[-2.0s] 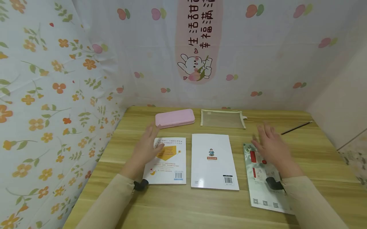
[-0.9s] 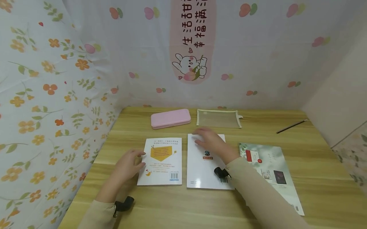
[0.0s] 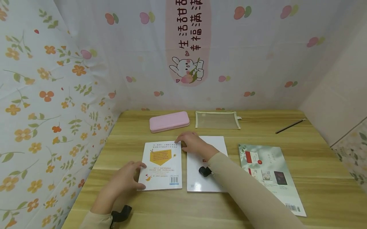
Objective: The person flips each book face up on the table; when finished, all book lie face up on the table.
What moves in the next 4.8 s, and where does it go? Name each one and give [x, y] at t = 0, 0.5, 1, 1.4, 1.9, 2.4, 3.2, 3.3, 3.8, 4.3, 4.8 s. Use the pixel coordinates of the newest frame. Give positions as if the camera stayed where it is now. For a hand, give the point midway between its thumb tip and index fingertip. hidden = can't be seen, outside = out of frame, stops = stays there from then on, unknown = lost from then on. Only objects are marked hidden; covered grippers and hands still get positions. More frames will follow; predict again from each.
picture book with orange bear cover: [161, 165] [161, 164] [160, 164] [158, 163] [154, 155] [152, 147] [149, 141] [151, 143] [152, 153] [153, 161] [152, 161]
left hand: [147, 179] [146, 181] [145, 180] [144, 181] [132, 175] [125, 164] [120, 154] [123, 154] [126, 160] [129, 171] [129, 160]
right hand: [180, 146] [179, 147] [179, 146] [179, 143] [179, 140] [180, 134] [179, 128] [179, 129] [176, 140] [175, 147] [175, 151]

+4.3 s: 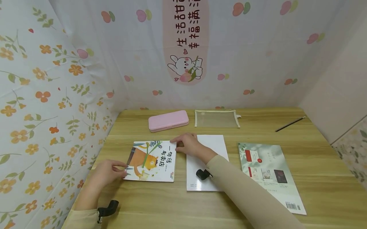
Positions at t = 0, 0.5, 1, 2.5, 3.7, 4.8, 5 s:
left hand: [128, 171] [128, 160] [135, 147] [133, 160] [131, 169] [147, 160] [154, 161]
right hand: [174, 146] [175, 151] [173, 161] [175, 166] [175, 147] [194, 140] [201, 139]

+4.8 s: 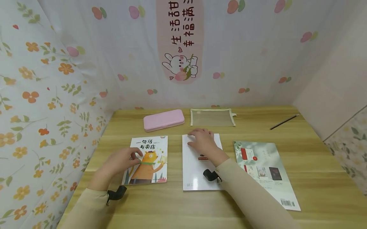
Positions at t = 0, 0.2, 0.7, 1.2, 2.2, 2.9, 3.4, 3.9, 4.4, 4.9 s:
book with floral cover and white back: [204, 161] [204, 161] [204, 161] [204, 161] [204, 161] [204, 160] [205, 161] [204, 161] [204, 154] [204, 145]
left hand: [142, 160] [150, 161] [166, 162] [179, 169] [189, 179] [189, 180] [188, 181] [188, 183] [181, 174] [178, 164]
right hand: [189, 140] [197, 138] [221, 138] [225, 140] [222, 141] [221, 141] [223, 141] [224, 141] [229, 138] [233, 132]

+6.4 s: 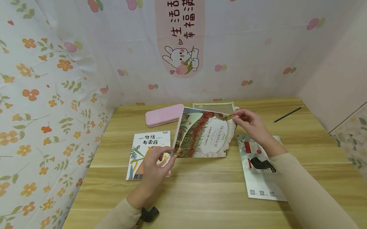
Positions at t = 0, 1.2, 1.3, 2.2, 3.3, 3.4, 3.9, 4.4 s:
book with floral cover and white back: [205, 133] [203, 146] [203, 146] [204, 152] stops
left hand: [176, 154] [182, 163] [183, 165] [194, 180] [177, 152] [177, 153] [178, 154] [178, 160]
right hand: [235, 117] [225, 128] [224, 127] [216, 131] [234, 154] [234, 155] [235, 152] [232, 144]

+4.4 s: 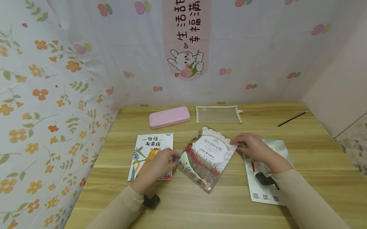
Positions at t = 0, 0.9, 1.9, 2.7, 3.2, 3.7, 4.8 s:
left hand: [181, 162] [187, 174] [198, 172] [221, 171] [242, 177] [251, 189] [253, 198]
right hand: [235, 147] [228, 137] [245, 143] [274, 148] [286, 148] [286, 150] [290, 146]

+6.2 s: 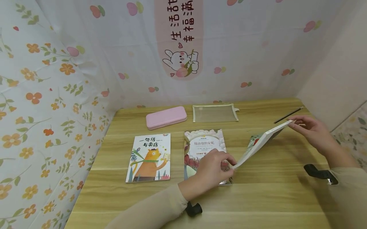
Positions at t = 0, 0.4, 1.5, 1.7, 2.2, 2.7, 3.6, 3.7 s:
magazine with white cover and pale green back: [261, 141] [263, 136] [266, 156] [268, 158] [265, 160] [267, 160] stops
left hand: [237, 168] [236, 160] [246, 177] [250, 181] [252, 186] [242, 165] [238, 156] [239, 156]
right hand: [292, 123] [294, 118] [288, 135] [286, 136] [279, 141] [285, 149] [300, 169] [299, 169]

